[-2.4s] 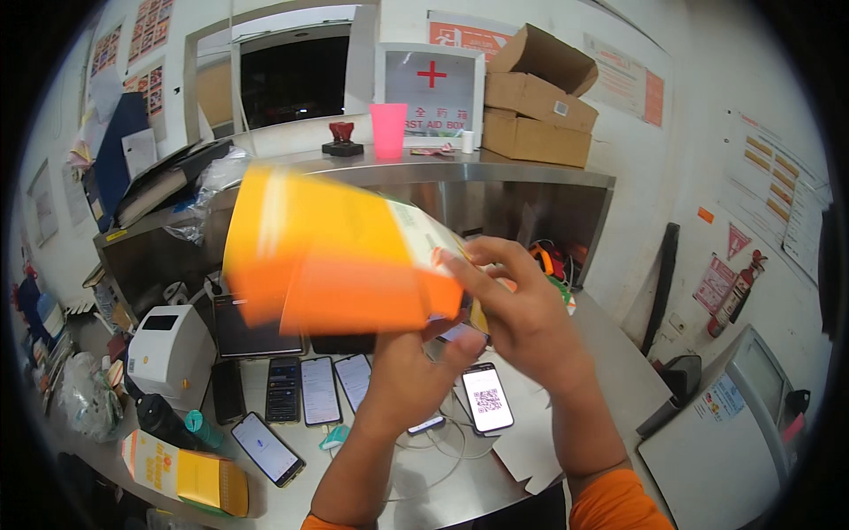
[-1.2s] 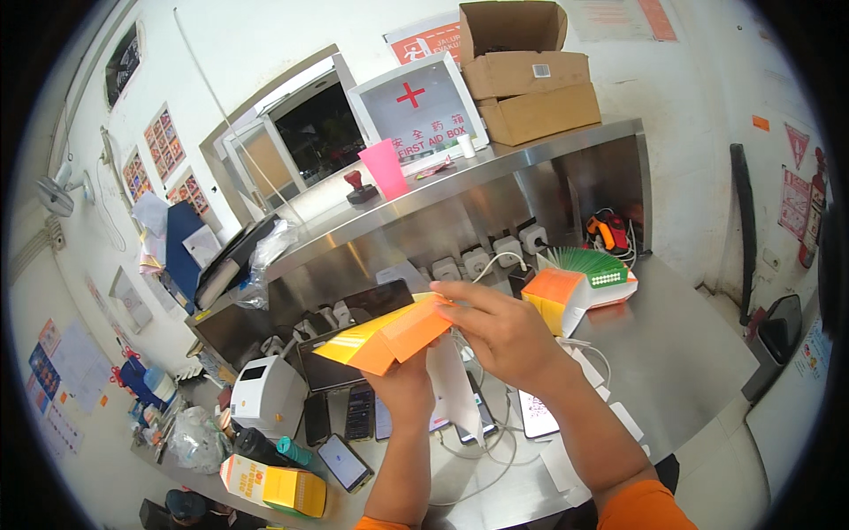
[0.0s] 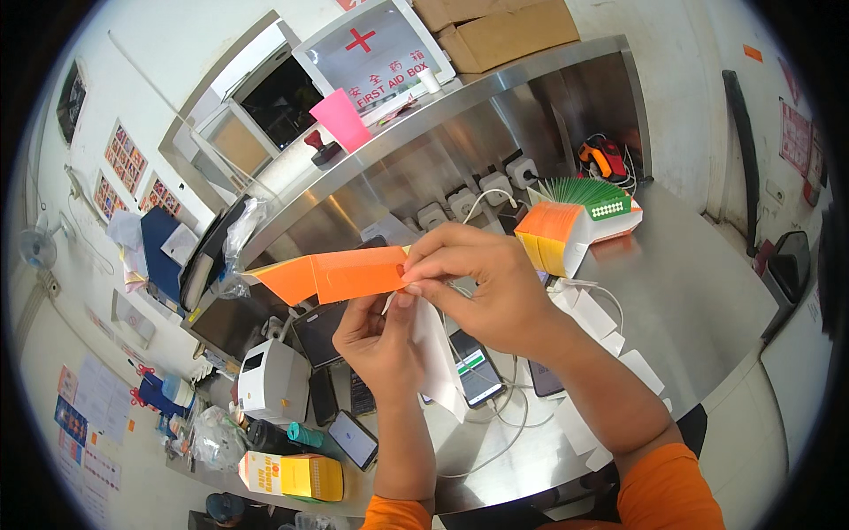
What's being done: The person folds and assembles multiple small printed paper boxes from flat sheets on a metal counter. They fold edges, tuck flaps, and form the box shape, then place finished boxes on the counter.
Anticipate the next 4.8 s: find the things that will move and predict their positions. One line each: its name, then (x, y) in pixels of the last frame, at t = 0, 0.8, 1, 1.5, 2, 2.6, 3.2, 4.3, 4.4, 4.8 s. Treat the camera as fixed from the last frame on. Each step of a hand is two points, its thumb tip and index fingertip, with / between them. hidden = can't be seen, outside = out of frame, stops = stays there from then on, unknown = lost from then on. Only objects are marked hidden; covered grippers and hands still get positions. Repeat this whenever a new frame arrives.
printed yellow, orange and green paper box: (356, 278) (385, 275) (377, 282) (380, 279) (360, 301) (349, 306) (339, 233) (472, 227) (467, 234) (466, 225)
left hand: (404, 296)/(383, 272) (455, 329)/(412, 280) (378, 336)/(352, 264) (374, 295)/(365, 286) (402, 310)/(382, 292) (411, 314)/(382, 293) (378, 289)/(376, 261) (434, 294)/(401, 272) (428, 292)/(405, 272) (425, 312)/(407, 298)
right hand: (419, 285)/(410, 275) (404, 315)/(387, 242) (415, 310)/(388, 258) (428, 282)/(417, 267) (412, 296)/(404, 286) (420, 311)/(404, 296) (444, 297)/(424, 241) (505, 231)/(510, 180) (483, 247)/(495, 195) (499, 243)/(509, 216)

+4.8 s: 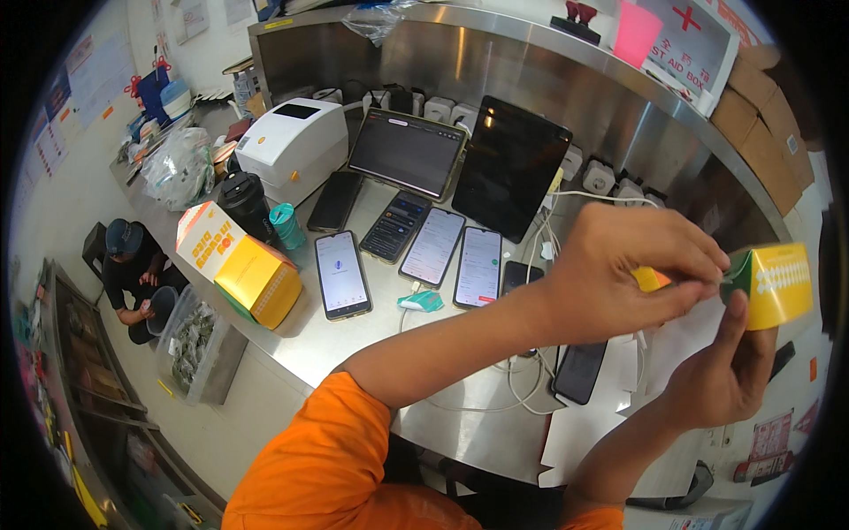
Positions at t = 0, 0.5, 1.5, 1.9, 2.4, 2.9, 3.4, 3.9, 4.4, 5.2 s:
printed yellow, orange and green paper box: (767, 285) (764, 288) (760, 283) (741, 284) (744, 287) (728, 289) (729, 224) (682, 181) (569, 162) (597, 236)
left hand: (695, 290)/(712, 273) (698, 313)/(717, 298) (690, 321)/(718, 307) (667, 303)/(699, 286) (678, 316)/(696, 295) (686, 348)/(694, 286) (671, 299)/(686, 285) (594, 191)/(624, 159) (633, 225)/(610, 182) (644, 275)/(637, 201)
right hand: (736, 299)/(748, 290) (722, 322)/(739, 303) (706, 316)/(725, 292) (674, 309)/(704, 303) (677, 320)/(706, 293) (689, 314)/(698, 279) (731, 290)/(727, 253) (733, 269)/(721, 230) (642, 268)/(698, 228) (668, 279)/(682, 264)

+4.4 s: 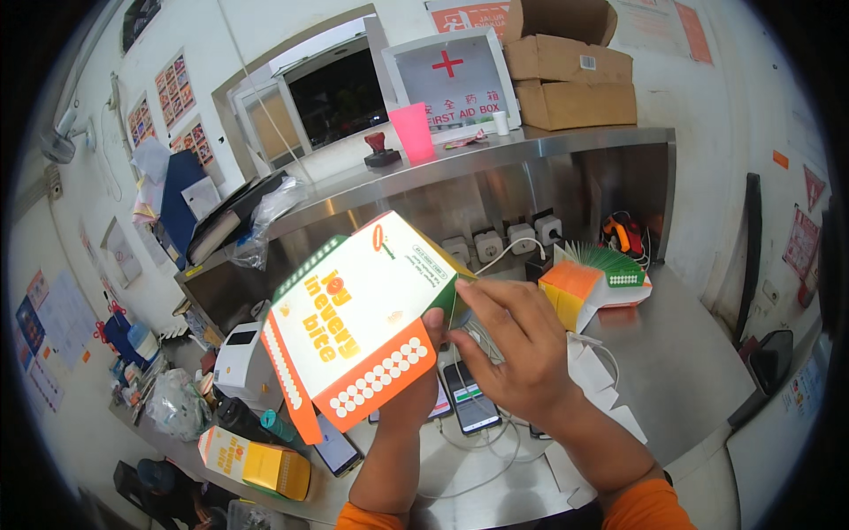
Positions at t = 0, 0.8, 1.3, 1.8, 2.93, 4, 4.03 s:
printed yellow, orange and green paper box: (361, 318) (382, 356) (389, 348) (424, 391) (451, 319) (404, 324) (403, 324)
left hand: (436, 314)/(415, 294) (443, 348)/(416, 304) (430, 337)/(396, 295) (468, 355)/(439, 307) (420, 308)/(402, 297) (434, 359)/(404, 312) (435, 361)/(403, 313)
right hand: (463, 334)/(466, 283) (472, 333)/(468, 318) (456, 348)/(452, 311) (440, 357)/(462, 270) (479, 313)/(473, 288) (472, 352)/(462, 335) (472, 351)/(462, 335)

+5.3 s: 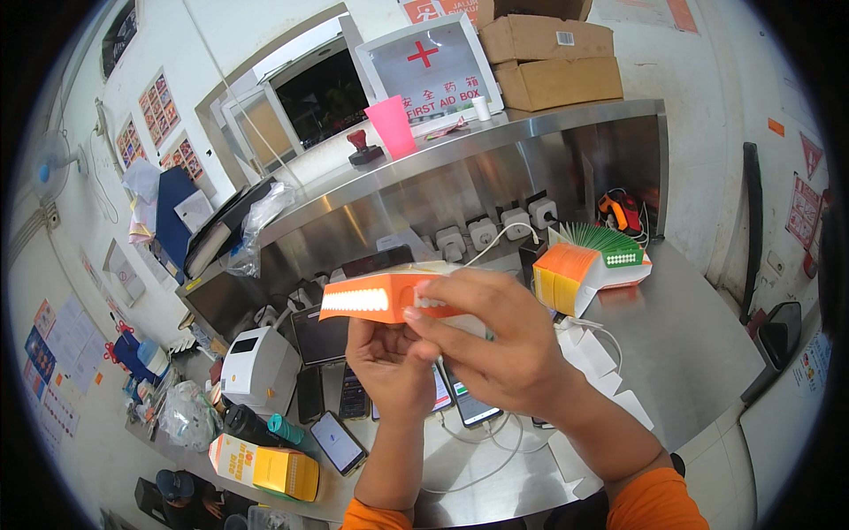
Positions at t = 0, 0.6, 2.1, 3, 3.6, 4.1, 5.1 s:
printed yellow, orange and green paper box: (385, 297) (424, 329) (473, 322) (505, 296) (509, 308) (516, 308) (477, 418)
left hand: (415, 336)/(388, 291) (429, 306)/(355, 275) (456, 326)/(440, 315) (472, 348)/(467, 325) (477, 362)/(468, 336) (499, 365)/(483, 339) (455, 347)/(427, 355)
right hand: (438, 341)/(416, 320) (441, 335)/(438, 308) (503, 304)/(501, 285) (502, 330)/(512, 309) (514, 336)/(520, 276) (527, 335)/(534, 259) (556, 320)/(555, 298)

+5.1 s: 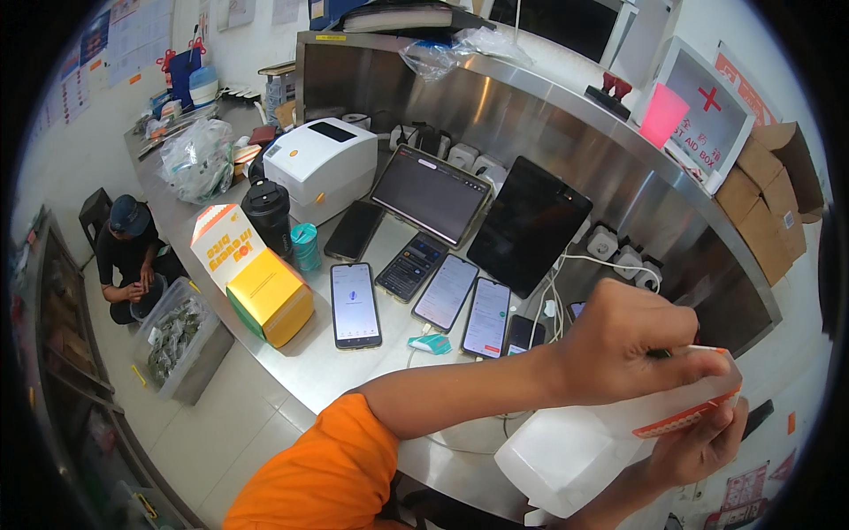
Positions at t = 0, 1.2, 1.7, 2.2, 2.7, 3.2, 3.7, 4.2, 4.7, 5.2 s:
printed yellow, orange and green paper box: (617, 431) (688, 325) (310, 281) (258, 275) (242, 263) (258, 275) stops
stack of flat paper box sheets: (541, 514) (541, 514) (541, 514) (541, 514) (541, 514) (541, 514) (541, 514) (622, 526) outside (762, 478)
left hand: (709, 382)/(659, 357) (634, 399)/(731, 265) (262, 265)/(235, 159) (237, 238)/(217, 214) (220, 249)/(216, 215) (180, 243)/(181, 217) (296, 344)/(296, 324) (311, 400)/(314, 389) (405, 396)/(428, 401) (579, 409)/(618, 414)
right hand: (726, 409)/(705, 383) (661, 427)/(668, 320) (325, 364)/(330, 275) (260, 318)/(264, 262) (244, 317)/(252, 260) (412, 434)/(427, 420) (568, 473)/(598, 469) (607, 451)/(615, 450) (660, 471)/(665, 471) (705, 499)/(715, 489)

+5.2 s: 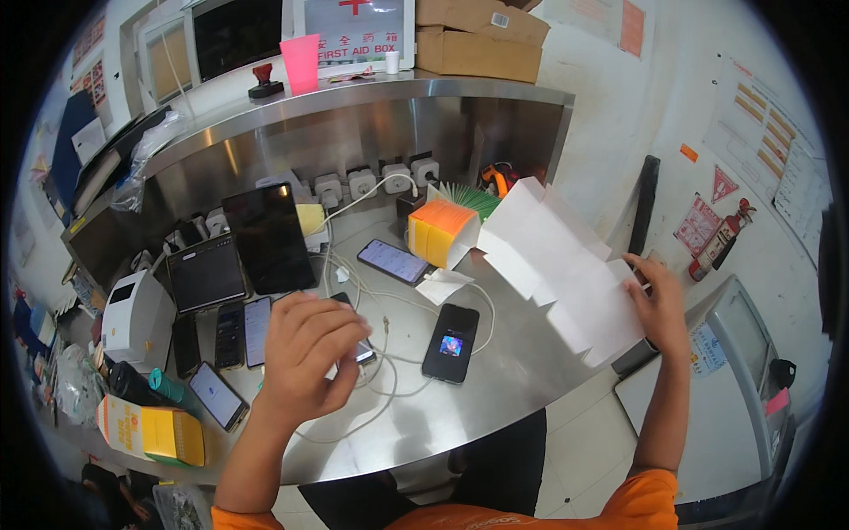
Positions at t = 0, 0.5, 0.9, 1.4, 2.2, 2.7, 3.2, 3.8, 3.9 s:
stack of flat paper box sheets: (560, 272) (539, 302) (522, 280) stops
printed yellow and orange paper box sheet: hidden hidden (548, 297) (285, 155) (366, 162) (337, 204) (315, 193) (277, 199) (259, 197)
left hand: (344, 349)/(363, 331) (378, 274)/(402, 245) (276, 235)/(254, 197) (325, 192)/(300, 164) (361, 211)/(350, 190) (350, 202)/(334, 183) (348, 219)/(332, 196) (332, 211)/(310, 184) (322, 198)/(301, 181)
right hand: (628, 287)/(630, 271) (574, 318)/(579, 306) (597, 297)/(601, 288) (398, 235)/(387, 214) (410, 189)/(413, 183) (383, 203)/(373, 190) (372, 214)/(364, 204) (342, 243)/(336, 203) (319, 269)/(319, 200)

